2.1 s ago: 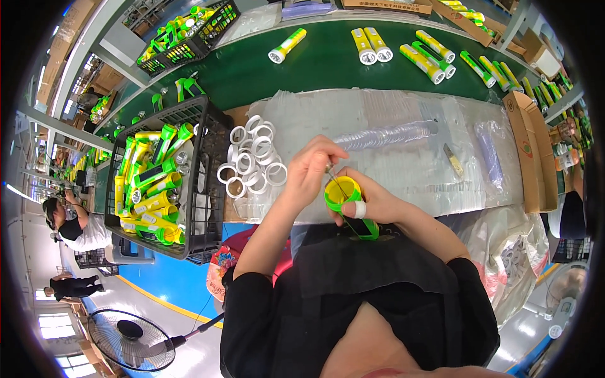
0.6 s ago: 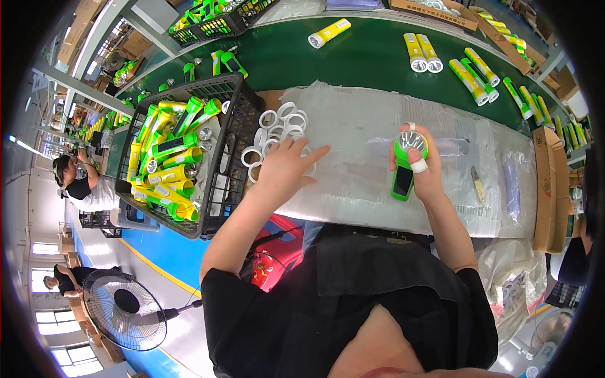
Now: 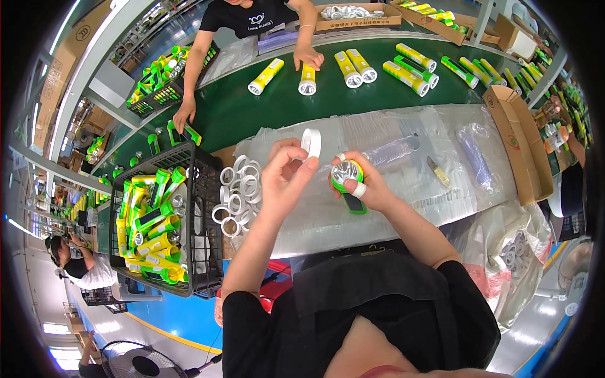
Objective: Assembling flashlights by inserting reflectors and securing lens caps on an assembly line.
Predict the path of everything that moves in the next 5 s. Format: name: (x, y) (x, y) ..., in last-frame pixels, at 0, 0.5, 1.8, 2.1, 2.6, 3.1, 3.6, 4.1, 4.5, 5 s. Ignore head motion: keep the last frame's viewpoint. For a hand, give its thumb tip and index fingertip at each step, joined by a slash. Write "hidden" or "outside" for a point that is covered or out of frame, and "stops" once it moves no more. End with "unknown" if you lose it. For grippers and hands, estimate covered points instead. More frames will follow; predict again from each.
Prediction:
green and yellow flashlight: (351, 186) (344, 195) (351, 187) (350, 187) (354, 187) (350, 188) (353, 187) (354, 189) (338, 183) (338, 188)
white plastic lens ring: (311, 145) (365, 133) (332, 122) (337, 134) (323, 141) (339, 130) (351, 130) (292, 147) (290, 158) (290, 158)
left hand: (314, 159)/(308, 154) (366, 155)/(355, 143) (337, 135)/(327, 132) (344, 152)/(332, 146) (328, 158)/(320, 152) (342, 148)/(334, 143) (353, 146)/(352, 149) (299, 154)/(293, 152) (314, 177)/(325, 152) (308, 183)/(329, 164)
right hand: (340, 182)/(335, 162) (339, 203)/(331, 168) (338, 188)/(334, 162) (337, 187)/(335, 164) (343, 186)/(340, 165) (338, 194)/(334, 164) (342, 190)/(336, 158) (343, 192)/(337, 166) (322, 198)/(332, 159) (324, 205)/(335, 170)

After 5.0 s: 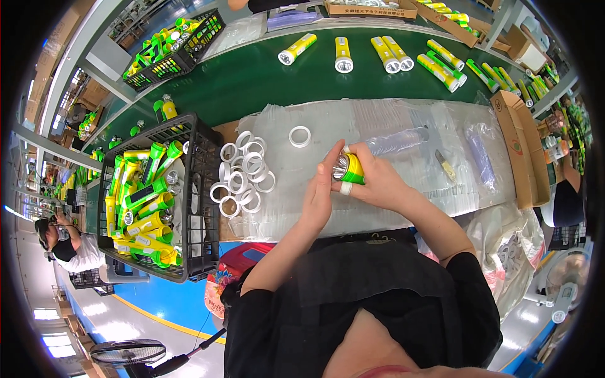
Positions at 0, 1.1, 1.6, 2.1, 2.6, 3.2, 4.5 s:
green and yellow flashlight: (350, 171) (362, 188) (367, 184) (365, 189) (365, 191) (368, 187) (369, 165)
white plastic lens ring: (300, 136) (300, 136) (300, 136) (300, 136) (300, 136) (300, 136) (333, 133)
left hand: (323, 162)/(342, 145) (367, 205)/(356, 151) (351, 180)/(360, 154) (353, 165)/(362, 148) (355, 173)/(358, 149) (359, 179)/(362, 151) (336, 153)/(327, 141)
right hand: (335, 187)/(348, 152) (352, 188)/(344, 163) (358, 183)/(347, 162) (359, 198)/(346, 166) (361, 204)/(345, 172) (361, 196)/(349, 173) (360, 158)/(358, 140)

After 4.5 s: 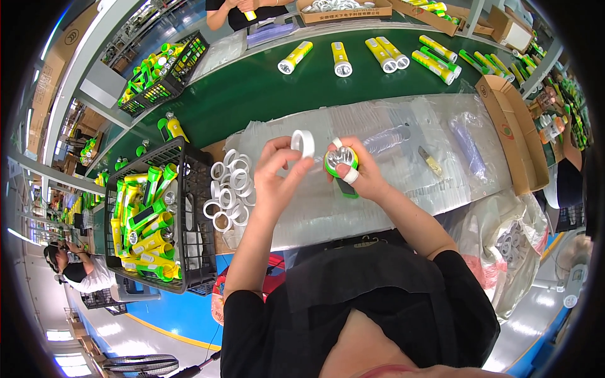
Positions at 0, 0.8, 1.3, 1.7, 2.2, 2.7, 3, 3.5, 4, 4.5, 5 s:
green and yellow flashlight: (344, 171) (352, 179) (352, 177) (358, 178) (357, 176) (360, 177) (359, 177) (358, 175) (345, 209) (340, 83) (369, 60)
white plastic lens ring: (302, 146) (352, 159) (354, 157) (363, 160) (363, 147) (369, 146) (367, 146) (364, 145) (336, 180) (336, 97) (353, 87)
left hand: (311, 163)/(301, 153) (354, 181)/(347, 160) (364, 176)/(351, 156) (368, 178)/(358, 161) (370, 171)/(362, 151) (374, 166)/(366, 149) (374, 168)/(365, 149) (369, 165)/(361, 147) (360, 196)/(339, 182) (266, 141)/(248, 113) (153, 223)/(147, 210)
right hand: (333, 166)/(331, 148) (367, 172)/(355, 143) (374, 162)/(361, 151) (381, 164)/(367, 155) (359, 162)/(377, 138) (364, 164)/(378, 132) (368, 167)/(387, 138) (358, 161)/(371, 132) (332, 229)/(326, 208) (349, 75)/(327, 69) (361, 65)/(346, 58)

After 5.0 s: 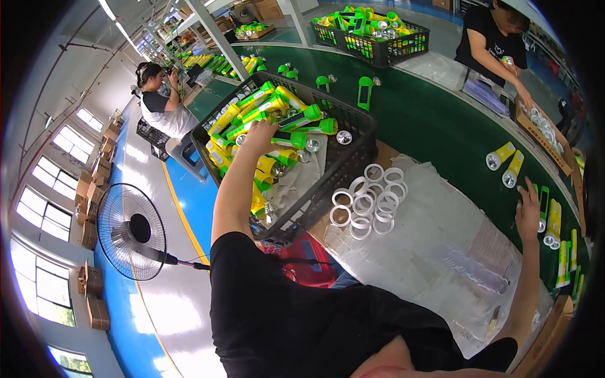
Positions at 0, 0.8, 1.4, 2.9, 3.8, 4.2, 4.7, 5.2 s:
green and yellow flashlight: (530, 203) (536, 224) stops
white plastic lens ring: (507, 218) (529, 231) stops
green and yellow flashlight: hidden (291, 106) (493, 272) (417, 309) (433, 304) (428, 307) (429, 310) (429, 312)
green and yellow flashlight: hidden (300, 103) (473, 193) (480, 231) stops
left hand: (269, 143)/(273, 128) (307, 121)/(296, 103) (482, 229)/(470, 204) (420, 309)/(443, 286) (434, 288)/(453, 272) (422, 291)/(443, 278) (426, 287)/(440, 278) (424, 278)/(436, 272)
right hand: (524, 203)/(522, 187) (465, 215)/(463, 201) (507, 266)/(514, 244) (410, 289)/(412, 268) (441, 288)/(440, 267) (430, 296)/(432, 273) (431, 296)/(428, 278) (442, 283)/(424, 280)

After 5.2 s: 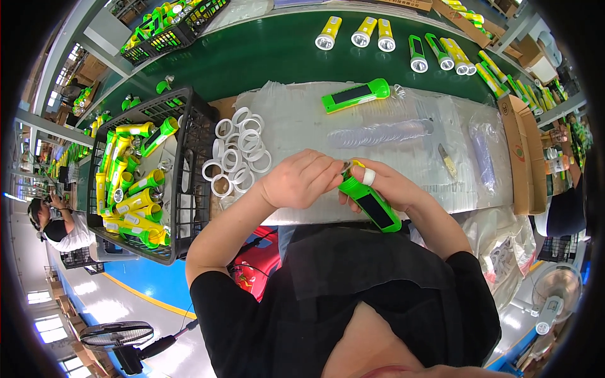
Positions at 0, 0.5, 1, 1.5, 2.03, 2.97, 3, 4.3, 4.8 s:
green and yellow flashlight: (369, 198) (360, 191) (361, 193) (360, 195) (350, 188) (350, 181) stops
left hand: (334, 174)/(338, 159) (342, 172)/(351, 148) (346, 187)/(355, 160) (349, 187)/(357, 160) (346, 185)/(343, 152) (336, 171)/(315, 122) (337, 171)/(324, 124) (339, 175)/(349, 138) (340, 175)/(345, 134)
right hand: (353, 165)/(338, 176) (348, 171)/(335, 158) (350, 186)/(338, 163) (350, 183)/(335, 161) (339, 177)/(322, 149) (342, 180)/(327, 157) (344, 181)/(327, 158) (358, 192)/(331, 156) (351, 192)/(328, 158)

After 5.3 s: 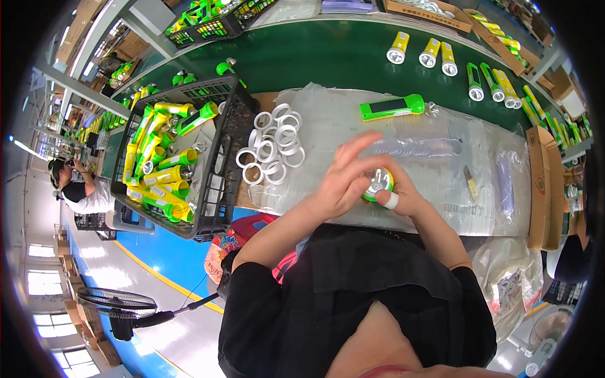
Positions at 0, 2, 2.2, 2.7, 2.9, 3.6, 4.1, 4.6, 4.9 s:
green and yellow flashlight: (377, 189) (397, 176) (398, 174) (399, 177) (399, 177) (396, 173) (380, 196) (387, 154) (350, 36)
white plastic lens ring: hidden (402, 156) (401, 152) (412, 150) (415, 153) (407, 144) (378, 159) (368, 128) (327, 40)
left hand: (370, 174)/(375, 154) (408, 176)/(408, 153) (407, 172)/(408, 150) (415, 169)/(412, 147) (417, 170)/(414, 148) (405, 161)/(406, 143) (397, 171)/(383, 150) (379, 118)/(379, 103) (340, 39)/(330, 36)
right hand: (375, 192)/(365, 161) (416, 169)/(415, 151) (401, 163)/(419, 147) (403, 164)/(428, 141) (409, 161)/(428, 134) (398, 156)/(404, 113) (367, 218)/(364, 207) (382, 177)/(377, 154) (430, 119)/(432, 111)

